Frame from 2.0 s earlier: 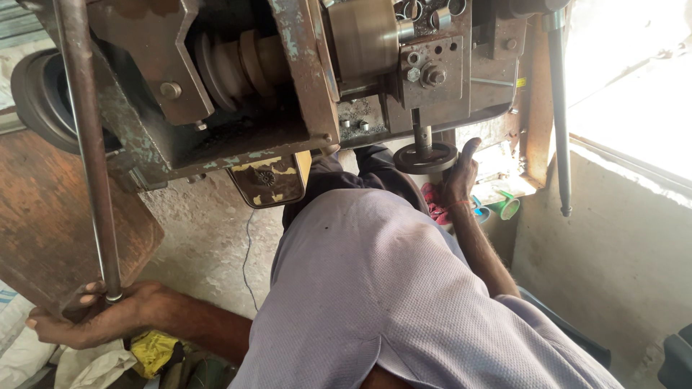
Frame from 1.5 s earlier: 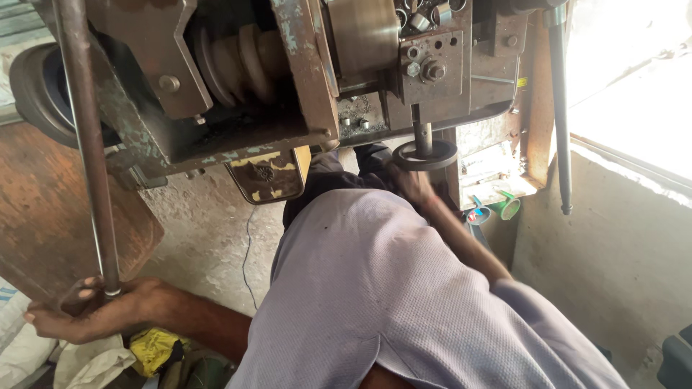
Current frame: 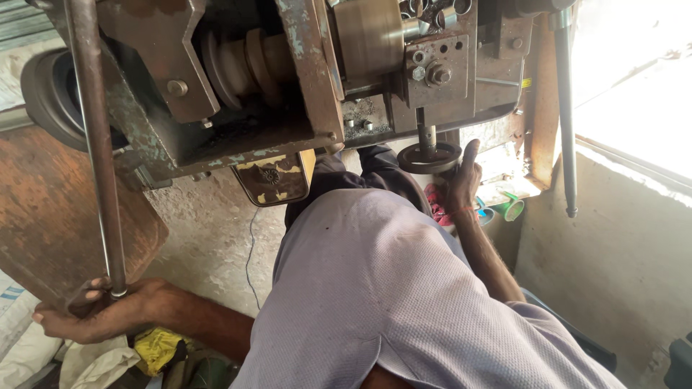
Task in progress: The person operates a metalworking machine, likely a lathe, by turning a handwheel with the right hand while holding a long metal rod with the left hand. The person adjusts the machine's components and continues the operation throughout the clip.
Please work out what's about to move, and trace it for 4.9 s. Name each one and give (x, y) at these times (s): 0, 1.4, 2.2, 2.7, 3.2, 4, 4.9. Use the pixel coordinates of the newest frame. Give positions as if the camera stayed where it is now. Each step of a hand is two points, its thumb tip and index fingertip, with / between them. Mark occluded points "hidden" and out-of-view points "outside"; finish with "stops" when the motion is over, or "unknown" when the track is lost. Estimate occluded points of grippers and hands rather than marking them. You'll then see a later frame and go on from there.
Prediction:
left hand: (46, 324)/(44, 295) (59, 333)/(59, 304) (50, 326)/(60, 302) (53, 329)/(68, 303) (50, 326)/(61, 297) stops
right hand: (480, 142)/(440, 154) (427, 166)/(420, 161) (479, 145)/(445, 152) (483, 138)/(445, 148) (453, 163)/(443, 165) (448, 164)/(439, 156) (487, 137)/(446, 148)

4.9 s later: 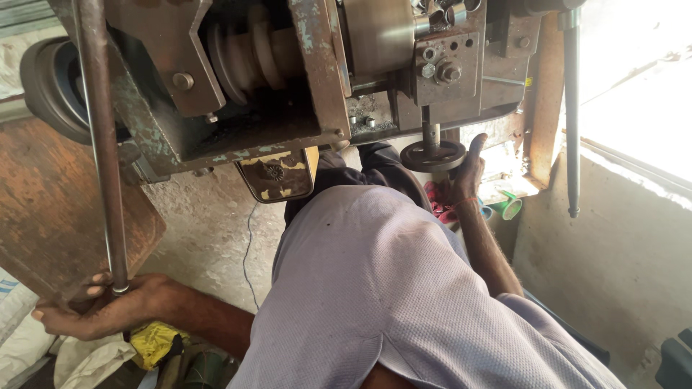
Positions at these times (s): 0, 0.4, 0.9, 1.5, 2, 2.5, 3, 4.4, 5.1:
left hand: (44, 317)/(55, 289) (46, 317)/(59, 292) (81, 303)/(48, 304) (37, 318)/(51, 293) (41, 316)/(54, 291) (45, 317)/(58, 289) (55, 322)/(56, 288) (46, 317)/(54, 293) (51, 317)/(62, 288)
right hand: (486, 135)/(445, 145) (401, 165)/(397, 168) (414, 159)/(410, 150) (426, 155)/(423, 144) (481, 142)/(444, 150) (486, 136)/(444, 146) (452, 157)/(444, 151) (484, 143)/(446, 153) (423, 172)/(415, 174)

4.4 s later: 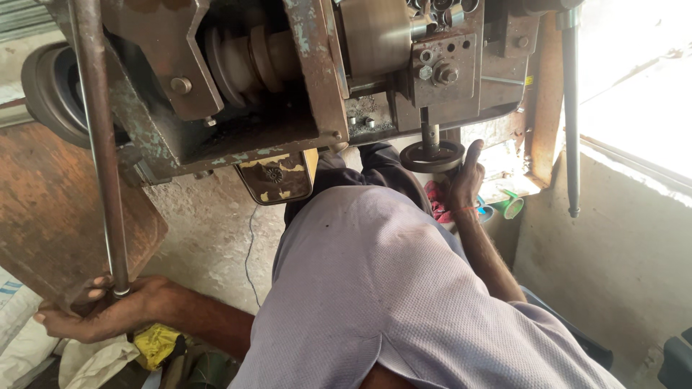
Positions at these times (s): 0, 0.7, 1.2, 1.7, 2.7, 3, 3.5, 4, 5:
right hand: (483, 142)/(445, 153) (422, 172)/(415, 174) (398, 175)/(401, 176) (436, 172)/(428, 169) (488, 137)/(446, 145) (417, 167)/(416, 166) (404, 171)/(402, 170) (440, 174)/(434, 172) (489, 138)/(445, 144)

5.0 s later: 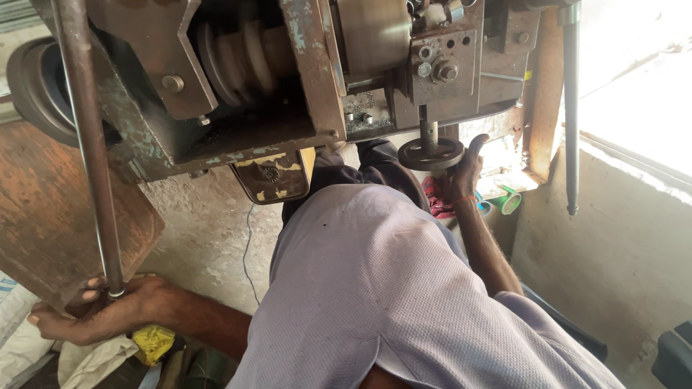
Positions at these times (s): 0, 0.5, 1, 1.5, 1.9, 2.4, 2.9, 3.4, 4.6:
left hand: (41, 320)/(60, 298) (39, 323)/(56, 297) (50, 322)/(56, 293) (37, 324)/(46, 300) (42, 323)/(51, 298) (46, 323)/(57, 297) (45, 323)/(61, 296) (37, 322)/(54, 298) (44, 325)/(51, 297)
right hand: (489, 136)/(443, 142) (448, 159)/(438, 154) (429, 158)/(426, 157) (402, 171)/(402, 172) (484, 142)/(443, 152) (482, 147)/(446, 155) (450, 175)/(435, 176) (394, 165)/(396, 165) (483, 141)/(443, 148)

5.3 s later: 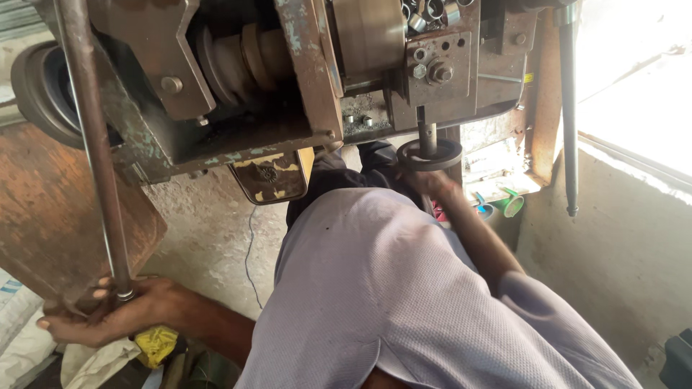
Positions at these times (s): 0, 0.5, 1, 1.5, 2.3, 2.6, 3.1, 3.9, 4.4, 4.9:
long metal lever rod: (97, 147) (102, 147) (103, 148) (100, 150) (107, 158) (103, 152) (100, 150) (108, 153) stops
left hand: (57, 325)/(58, 298) (46, 321)/(66, 300) (51, 321)/(60, 293) (50, 324)/(62, 296) (81, 314)/(50, 320) (45, 320)/(64, 298) (52, 322)/(66, 295) (58, 320)/(66, 292) (62, 322)/(69, 293) (55, 321)/(69, 295)
right hand: (405, 169)/(406, 169) (444, 169)/(434, 165) (483, 145)/(446, 151) (486, 138)/(446, 152) (429, 166)/(420, 155) (411, 171)/(408, 175) (466, 147)/(442, 163) (422, 159)/(420, 176) (403, 173)/(402, 172) (439, 178)/(426, 171)

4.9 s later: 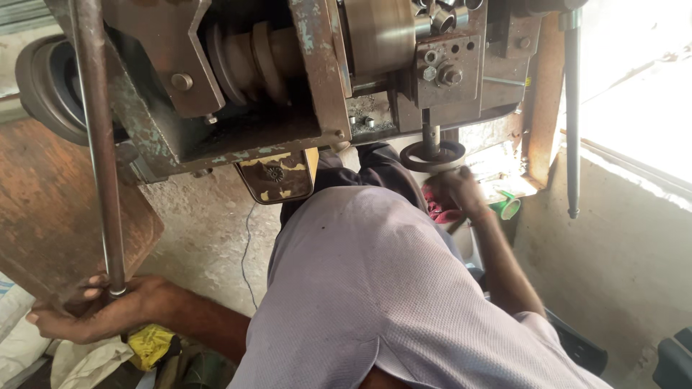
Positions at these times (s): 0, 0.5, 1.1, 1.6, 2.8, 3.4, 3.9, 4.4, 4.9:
left hand: (44, 319)/(59, 293) (39, 322)/(48, 295) (40, 323)/(60, 295) (63, 320)/(40, 293) (36, 322)/(54, 294) (46, 323)/(56, 290) (45, 321)/(56, 290) (37, 323)/(56, 294) (36, 318)/(50, 292)
right hand: (436, 179)/(423, 172) (477, 150)/(442, 159) (469, 145)/(439, 158) (439, 177)/(428, 189) (481, 145)/(445, 154) (475, 145)/(447, 165) (444, 175)/(431, 185) (405, 174)/(402, 163) (443, 154)/(421, 169)

